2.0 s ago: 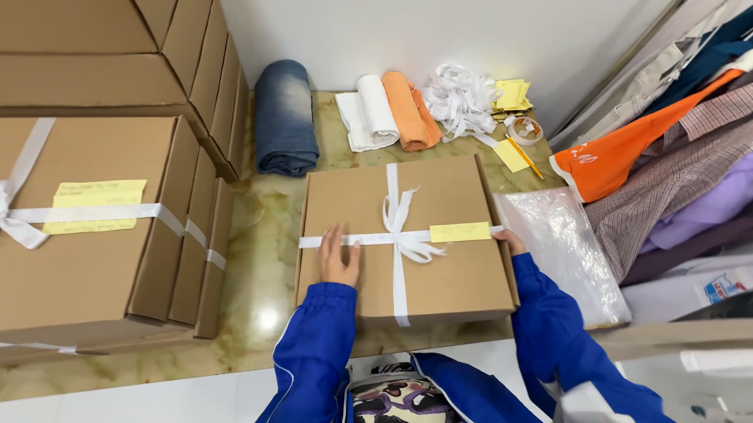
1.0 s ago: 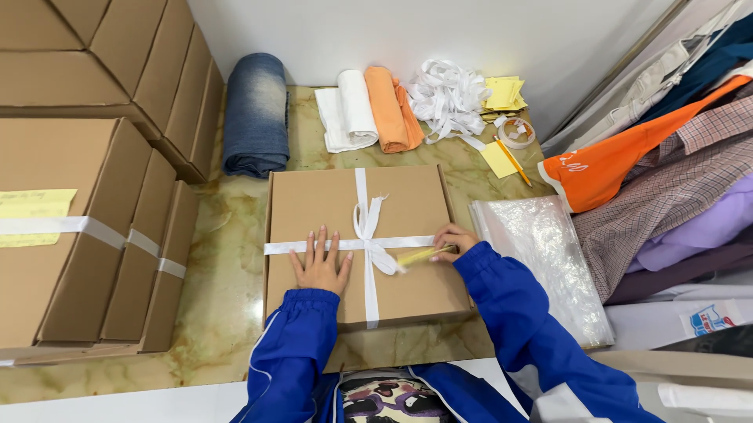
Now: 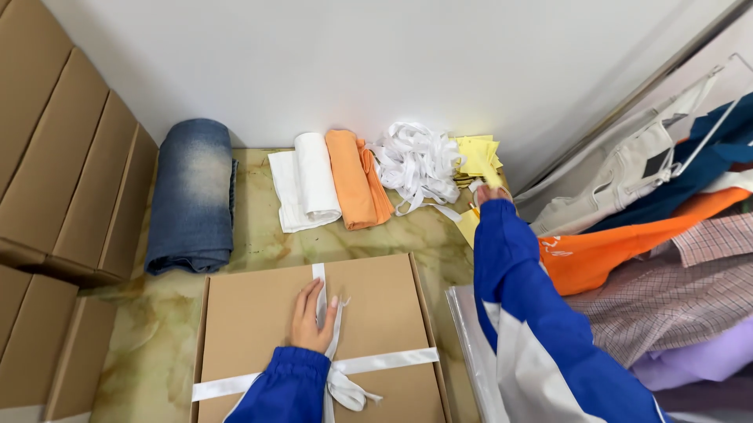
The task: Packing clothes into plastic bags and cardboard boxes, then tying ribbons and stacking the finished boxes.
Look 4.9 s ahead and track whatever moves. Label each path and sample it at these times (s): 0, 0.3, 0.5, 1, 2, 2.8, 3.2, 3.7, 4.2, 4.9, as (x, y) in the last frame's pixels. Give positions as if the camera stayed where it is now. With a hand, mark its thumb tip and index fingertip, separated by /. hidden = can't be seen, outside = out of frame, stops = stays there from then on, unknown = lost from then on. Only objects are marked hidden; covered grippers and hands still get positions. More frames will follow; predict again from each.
yellow paper note: (489, 176) (470, 157) (470, 157) hidden hidden hidden hidden hidden hidden hidden
white ribbon: (333, 368) (333, 368) (333, 368) (313, 379) (327, 363) (314, 368) (317, 370) (320, 374) (313, 381) (323, 345)
left hand: (333, 301)/(323, 283) (328, 307)/(319, 290) (317, 306)/(313, 296) (303, 346)/(300, 335) (336, 348)/(326, 334) (214, 366)/(218, 358) (204, 368)/(192, 358) (339, 377)/(322, 365) (237, 337)/(234, 336) (224, 323)/(221, 315)
right hand: (491, 183)/(479, 183) (471, 200)/(471, 198) (469, 224)/(464, 221) (415, 297)/(415, 301) (335, 328)/(340, 320) (403, 300)/(408, 297) (434, 303)/(435, 300) (324, 313)/(329, 306) (465, 272)/(445, 265) (409, 293)/(420, 286)

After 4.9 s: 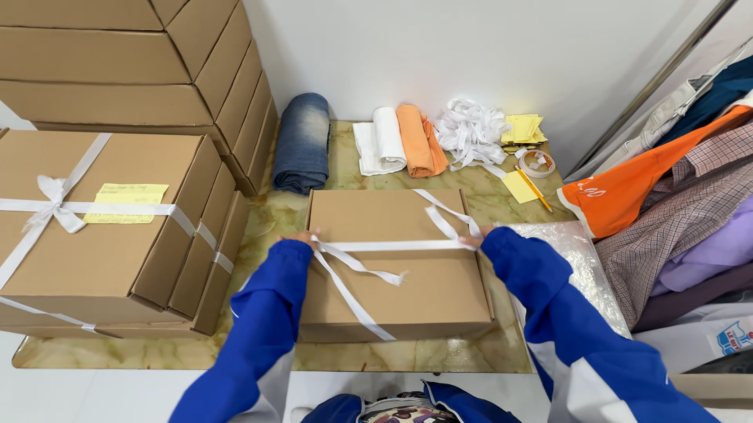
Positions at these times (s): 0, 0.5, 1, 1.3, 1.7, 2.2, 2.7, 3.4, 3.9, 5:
white ribbon: (392, 246) (397, 240) (380, 318) (373, 356) (360, 352) (354, 357) (352, 366) (367, 350) (364, 363) (371, 353)
left hand: (316, 238)/(312, 238) (305, 230)/(300, 234) (285, 292)/(282, 300) (288, 317)/(278, 320) (352, 333)/(344, 342) (376, 356)/(369, 377) (354, 375)/(352, 395) (372, 325)/(365, 339) (376, 332)/(373, 340) (383, 327)/(381, 340)
right hand: (459, 237)/(469, 236) (492, 225)/(495, 228) (477, 306)/(490, 312) (464, 350)/(482, 342) (390, 378)/(393, 373) (388, 360)/(387, 349) (365, 326)/(365, 333) (367, 365)/(372, 364) (384, 349)/(388, 351) (370, 404)/(367, 385)

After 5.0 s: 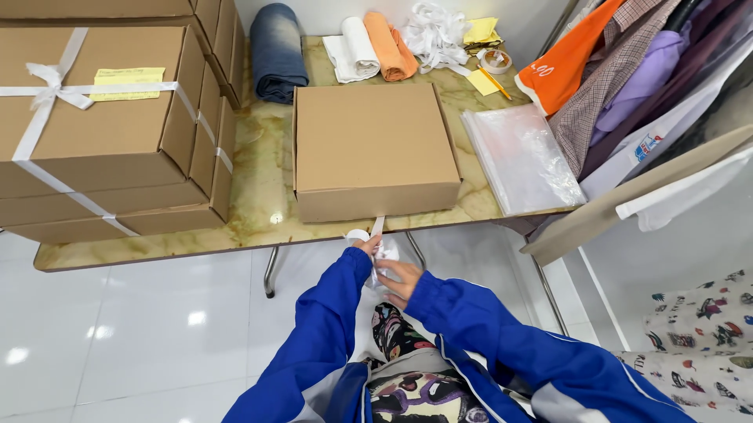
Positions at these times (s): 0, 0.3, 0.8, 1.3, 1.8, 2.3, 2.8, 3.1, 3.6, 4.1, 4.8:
brown cardboard box: (374, 149) (374, 149) (374, 149) (374, 149) (374, 149) (374, 149) (374, 149) (374, 149) (374, 149) (374, 149) (398, 165)
white ribbon: (379, 250) (371, 277) (371, 245) (406, 219) (485, 149) (517, 84) (468, 82) (439, 30) (448, 18) hidden hidden
left hand: (386, 232)/(384, 246) (390, 261)/(383, 265) (366, 220)/(367, 233) (414, 185)/(409, 199) (482, 134)/(478, 134) (488, 104)/(483, 111) (437, 38)/(435, 32) (422, 67)/(424, 67) (418, 69)/(423, 69) (336, 129)/(339, 130) (326, 189)/(308, 193)
right hand: (384, 291)/(380, 276) (401, 231)/(399, 240) (374, 275)/(372, 268) (427, 228)/(439, 187) (461, 163)/(462, 152) (492, 89)/(503, 85) (454, 84)/(460, 66) (447, 54)/(461, 26) (481, 41)/(486, 28) (484, 109)/(485, 100) (473, 166)/(487, 157)

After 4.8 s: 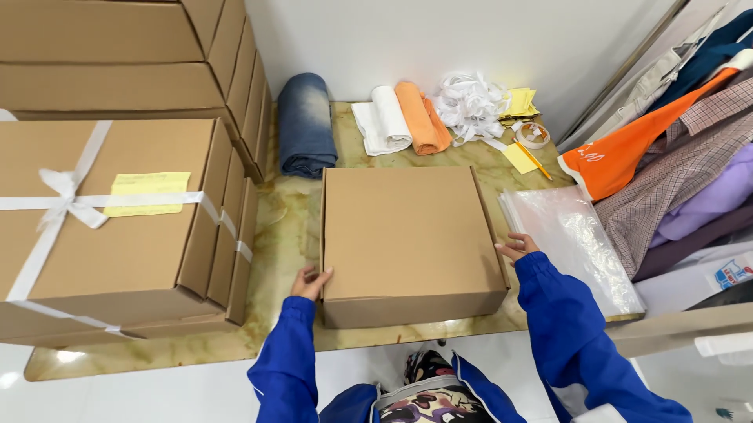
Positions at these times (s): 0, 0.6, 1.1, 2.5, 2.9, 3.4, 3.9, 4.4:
brown cardboard box: (412, 243) (408, 237) (408, 239) (399, 163) stops
clear plastic bag with rolled light blue garment: hidden hidden hidden (385, 214) (385, 214) (378, 225) (377, 219) (396, 184)
left hand: (333, 266)/(314, 265) (333, 251)/(321, 267) (326, 261)/(304, 274) (287, 130)/(297, 133) (312, 178)/(320, 184) (350, 241)/(317, 238) (387, 265)/(377, 238) (354, 203)/(354, 195)
right hand: (492, 247)/(507, 235) (491, 245)/(503, 248) (491, 254)/(504, 258) (493, 125)/(497, 115) (480, 167)/(478, 160) (433, 249)/(446, 232) (427, 236)/(437, 232) (455, 189)/(458, 187)

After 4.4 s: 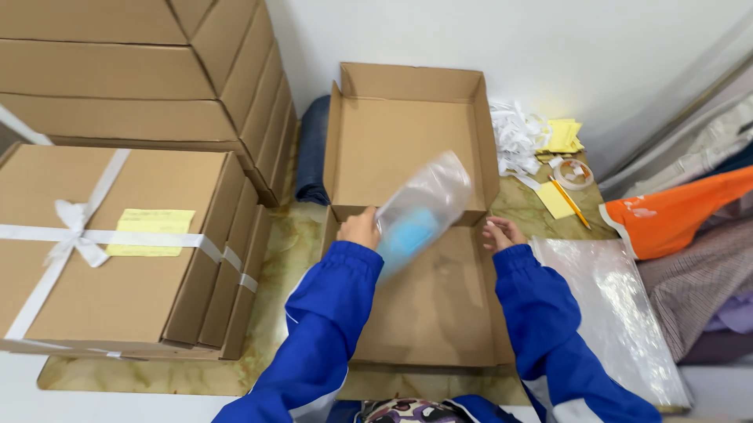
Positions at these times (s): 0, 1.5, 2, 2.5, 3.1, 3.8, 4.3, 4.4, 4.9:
brown cardboard box: (418, 217) (418, 217) (415, 206) (430, 191) (430, 204) (428, 251) (405, 382) (394, 420) (393, 357)
clear plastic bag with rolled light blue garment: (418, 217) (279, 250) (264, 262) stops
left hand: (373, 228)/(374, 220) (329, 260)/(326, 239) (331, 172)/(313, 176) (336, 149)/(324, 168) (335, 192)/(331, 190) (342, 227)/(338, 230) (331, 266)/(305, 218) (333, 285)/(296, 224) (332, 363)/(326, 310)
right hand: (486, 222)/(489, 218) (454, 245)/(454, 241) (497, 230)/(497, 226) (503, 248)/(501, 227) (503, 246)/(502, 226) (522, 232)/(550, 209) (559, 297)/(557, 266) (564, 323)/(555, 287) (507, 365)/(503, 346)

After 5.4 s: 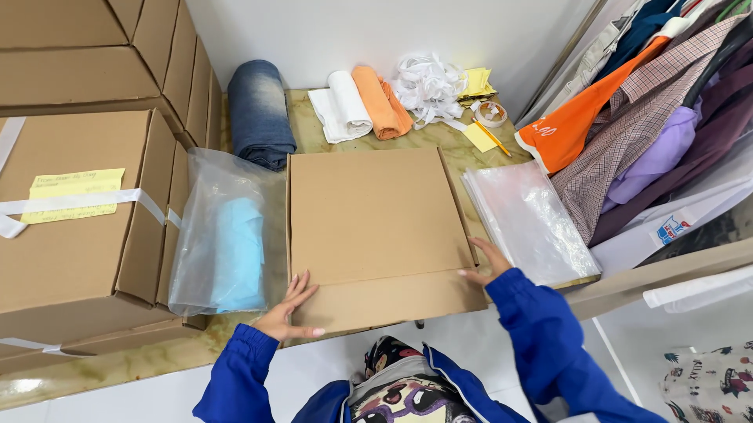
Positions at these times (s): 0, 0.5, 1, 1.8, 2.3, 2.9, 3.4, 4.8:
brown cardboard box: (379, 235) (375, 233) (375, 231) (376, 232) (376, 214) (381, 197) (338, 43) outside
left hand: (321, 333)/(318, 286) (308, 276)/(294, 259) (305, 278)/(283, 282) (304, 282)/(286, 292) (295, 252)/(284, 281) (298, 232)/(279, 256) (175, 119)/(177, 130) outside
right hand: (459, 273)/(466, 236) (437, 277)/(456, 235) (434, 284)/(456, 234) (435, 288)/(455, 233) (434, 276)/(460, 241) (478, 217)/(476, 244) (488, 102)/(467, 117) outside

